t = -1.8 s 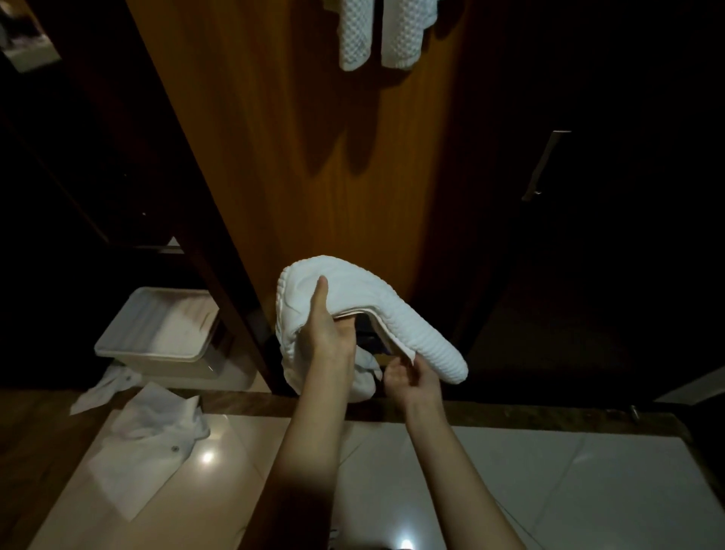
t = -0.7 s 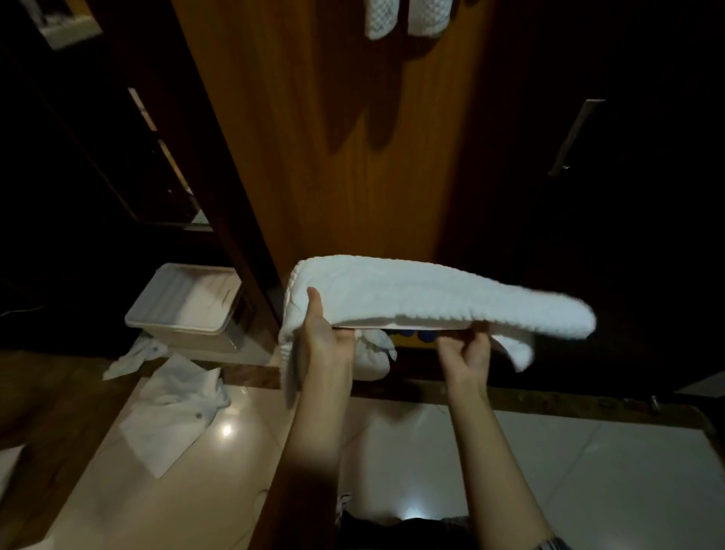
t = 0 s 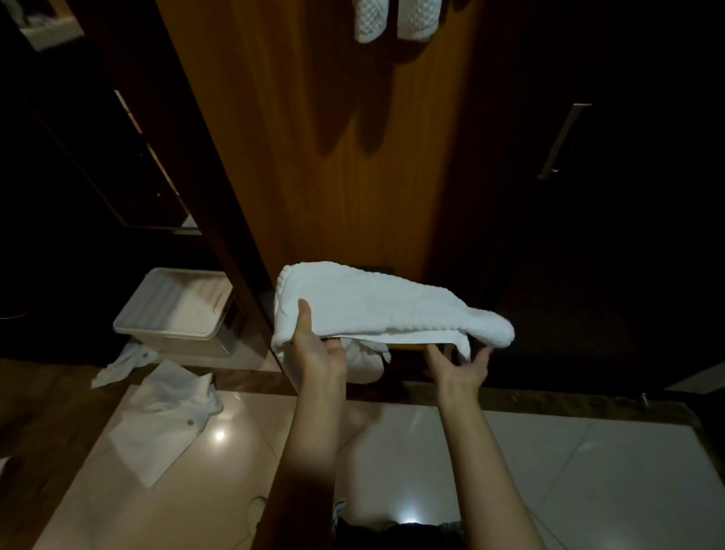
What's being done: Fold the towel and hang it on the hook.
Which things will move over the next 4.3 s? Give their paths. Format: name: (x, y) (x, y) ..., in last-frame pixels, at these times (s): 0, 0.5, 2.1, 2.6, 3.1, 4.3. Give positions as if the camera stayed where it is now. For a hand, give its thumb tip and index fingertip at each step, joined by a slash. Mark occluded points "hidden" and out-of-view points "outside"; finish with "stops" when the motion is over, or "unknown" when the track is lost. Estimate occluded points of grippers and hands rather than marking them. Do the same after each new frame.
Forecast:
white textured towel: (379, 304) (392, 318) outside outside outside outside
left hand: (309, 296)/(309, 302) (298, 306)/(293, 307) unknown
right hand: (479, 330)/(452, 327) (455, 306)/(444, 316) (524, 2)/(526, 14) outside outside outside

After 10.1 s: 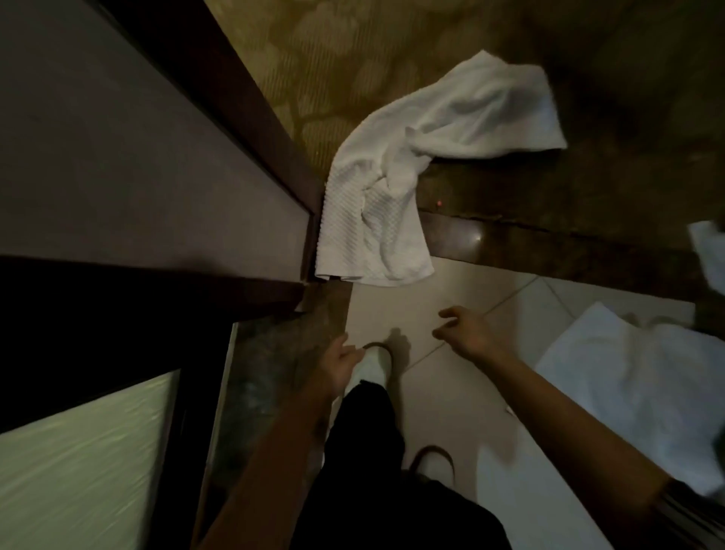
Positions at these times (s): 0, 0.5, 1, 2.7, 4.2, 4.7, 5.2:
white textured towel: (402, 147) (395, 166) (396, 175) hidden hidden hidden hidden
left hand: (356, 353)/(346, 339) (360, 286)/(355, 283) (363, 278)/(366, 283) unknown
right hand: (433, 333)/(440, 317) (409, 273)/(423, 270) (428, 294)/(422, 286) unknown

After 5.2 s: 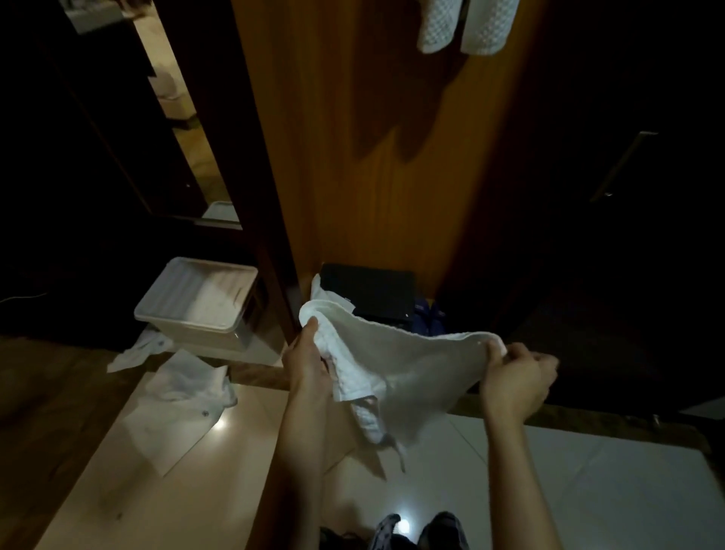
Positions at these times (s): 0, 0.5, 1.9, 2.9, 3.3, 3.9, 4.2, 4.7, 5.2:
white textured towel: (397, 372) (375, 384) (356, 414) (397, 406) (406, 396) (381, 386) (382, 391) (398, 412) (382, 424)
left hand: (314, 319)/(319, 337) (322, 319)/(318, 328) (361, 315)/(370, 321) (384, 370)/(389, 300) (397, 331)/(413, 334) (377, 318)/(388, 325) (383, 314)/(395, 322) (389, 318)/(411, 325) (396, 336)/(406, 331)
right hand: (501, 339)/(504, 350) (432, 357)/(439, 357) (381, 352)/(363, 357) (415, 340)/(409, 336) (435, 328)/(433, 316) (402, 352)/(394, 347) (395, 349)/(389, 342) (406, 327)/(405, 332) (393, 335)/(389, 340)

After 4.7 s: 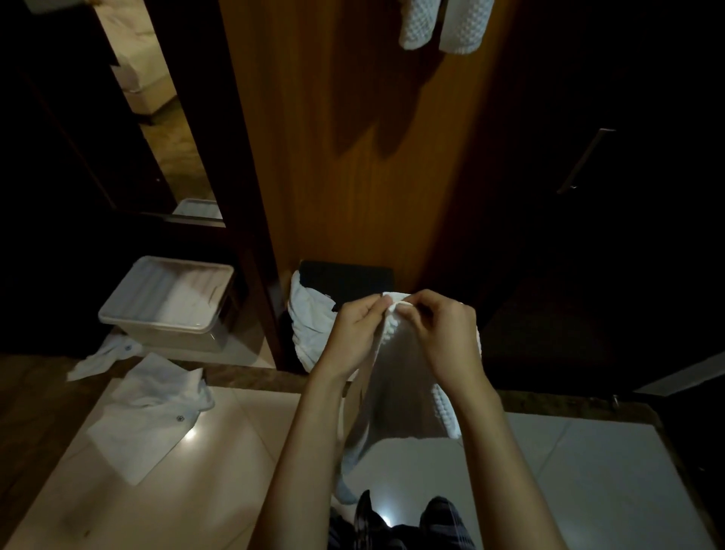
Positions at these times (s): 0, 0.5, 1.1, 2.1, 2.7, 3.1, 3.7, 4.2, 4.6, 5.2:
white textured towel: (397, 386) (383, 396) (382, 390) (374, 364) (376, 352) (364, 362) (349, 355) (360, 367) (408, 364) (432, 353)
left hand: (385, 296)/(405, 302) (394, 310)/(403, 307) (385, 307)/(402, 310) (341, 283)/(361, 290) (335, 285)/(351, 284) (312, 289)/(327, 288) (315, 278)/(330, 280) (327, 298)/(327, 288) (331, 339)/(334, 331) (351, 327)/(340, 324)
right hand: (402, 303)/(401, 309) (391, 311)/(386, 317) (379, 311)/(393, 310) (379, 373)/(390, 368) (441, 351)/(430, 345) (435, 352)/(433, 348) (434, 376)/(429, 347) (462, 315)/(458, 315) (480, 299)/(480, 270) (504, 297)/(507, 271)

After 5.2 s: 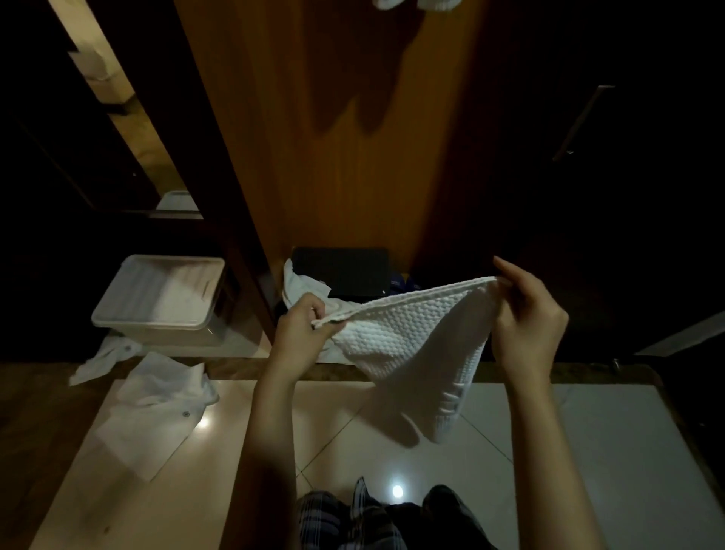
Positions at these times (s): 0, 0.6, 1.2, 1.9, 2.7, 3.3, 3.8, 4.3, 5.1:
white textured towel: (425, 346) (378, 345) (381, 331) (385, 338) (370, 333) (388, 350) (377, 342) (378, 331) (378, 287)
left hand: (340, 322)/(327, 321) (302, 279)/(303, 274) (308, 308)/(330, 314) (328, 295)/(343, 260) (366, 289)/(354, 238) (379, 317)/(357, 247) (383, 301)/(369, 251) (364, 284)/(346, 232) (380, 335)/(372, 290)
right hand: (499, 283)/(501, 254) (483, 268)/(484, 250) (496, 272)/(492, 265) (444, 279)/(436, 273) (388, 283)/(384, 275) (439, 275)/(429, 266) (414, 313)/(417, 305) (396, 304)/(399, 277) (387, 215)/(389, 194)

